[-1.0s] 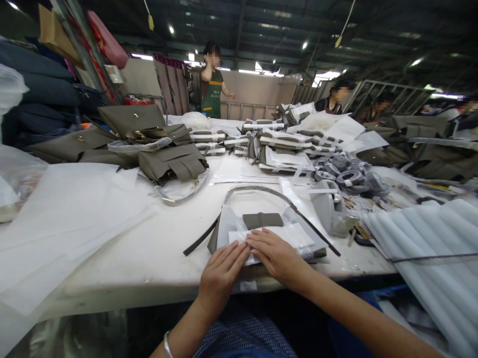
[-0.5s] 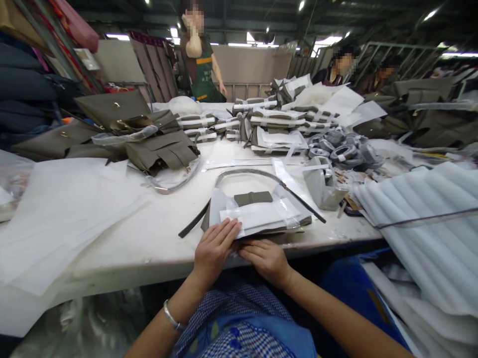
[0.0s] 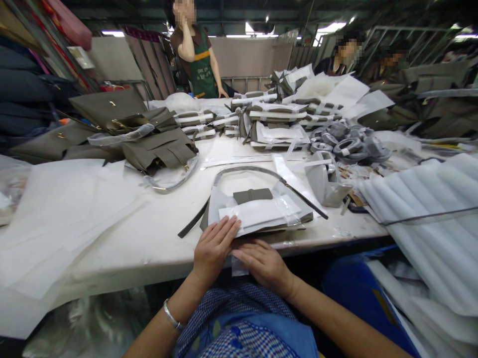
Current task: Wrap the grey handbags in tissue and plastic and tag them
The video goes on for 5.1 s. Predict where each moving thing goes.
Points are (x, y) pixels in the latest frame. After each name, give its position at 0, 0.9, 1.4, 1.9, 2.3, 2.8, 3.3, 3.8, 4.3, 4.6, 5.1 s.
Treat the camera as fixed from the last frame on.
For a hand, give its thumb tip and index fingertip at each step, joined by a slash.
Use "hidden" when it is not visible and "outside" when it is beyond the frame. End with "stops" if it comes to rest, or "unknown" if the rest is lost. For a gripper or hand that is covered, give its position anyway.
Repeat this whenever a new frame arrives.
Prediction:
strip of clear tape: (239, 266) (238, 245) (236, 236) (233, 224) (233, 219) stops
strip of clear tape: hidden hidden hidden hidden hidden hidden hidden (320, 163) (342, 203) (348, 213) (257, 249)
left hand: (234, 239)/(239, 223) (231, 238)/(237, 223) (227, 243)/(236, 230) (226, 243)/(233, 234) (226, 243)/(234, 231) stops
right hand: (246, 259)/(235, 255) (248, 242)/(237, 240) (247, 233)/(235, 233) (237, 226)/(239, 227) (236, 224)/(240, 222) (237, 220)/(237, 218) (340, 167)/(339, 174) (338, 162)/(335, 166) (346, 200)/(345, 205) (352, 214)/(352, 212) (269, 251)/(275, 253)

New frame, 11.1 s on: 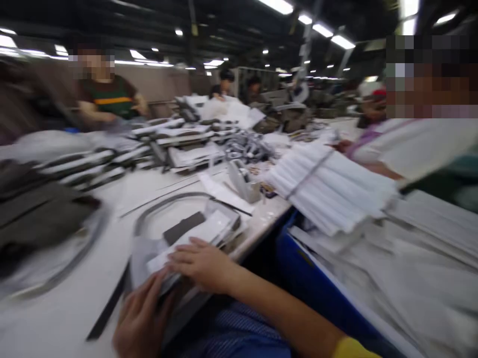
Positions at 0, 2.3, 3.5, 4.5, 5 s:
grey handbag wrapped in tissue: (187, 247) (138, 238) (107, 261) (112, 275) (98, 287)
coiled grey shoulder strap: hidden (251, 139) (75, 208) (66, 226) (68, 218)
right hand: (182, 278)/(165, 273) (249, 144)/(251, 143) (73, 248)/(53, 223) unknown

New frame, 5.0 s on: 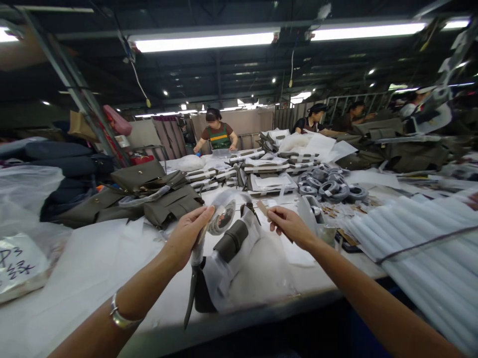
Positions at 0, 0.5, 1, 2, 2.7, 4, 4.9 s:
grey handbag wrapped in tissue: (228, 256) (226, 263) (226, 262) (222, 263) (227, 261) (236, 258) (237, 248)
small paper tag: (263, 209) (256, 219) (246, 237) (229, 218) (227, 216) (222, 213) (219, 217)
left hand: (217, 208)/(221, 211) (225, 215)/(228, 222) (226, 216)/(232, 215) (228, 216)/(221, 221) (227, 219)/(230, 218) (226, 220)/(224, 213) (224, 219)/(216, 213)
right hand: (268, 212)/(266, 217) (228, 218)/(227, 221) (235, 221)/(230, 220) (239, 222)/(236, 217) (236, 217)/(234, 224) (228, 217)/(226, 218) (323, 214)/(321, 218)

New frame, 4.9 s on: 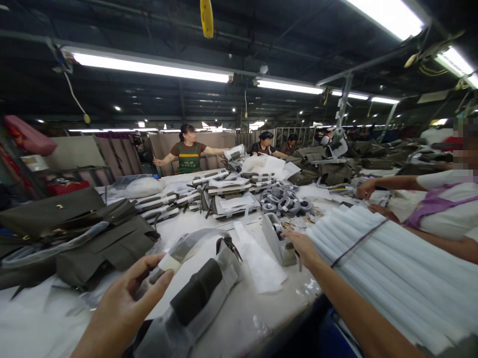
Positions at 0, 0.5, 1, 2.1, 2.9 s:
grey handbag wrapped in tissue: (193, 303) (191, 307) (184, 312) (177, 320) (196, 299)
coiled grey shoulder strap: hidden hidden (163, 274) (173, 277) hidden
small paper tag: (169, 265) (169, 266) (172, 262) (185, 266) (178, 274)
left hand: (174, 268)/(167, 258) (172, 270)/(164, 262) (176, 267)/(172, 258) (184, 280)/(179, 267) (181, 281)/(172, 270)
right hand: (283, 232)/(282, 236) (289, 253)/(290, 257) (282, 261)/(283, 266) (194, 272)/(190, 291) (189, 276)/(190, 271)

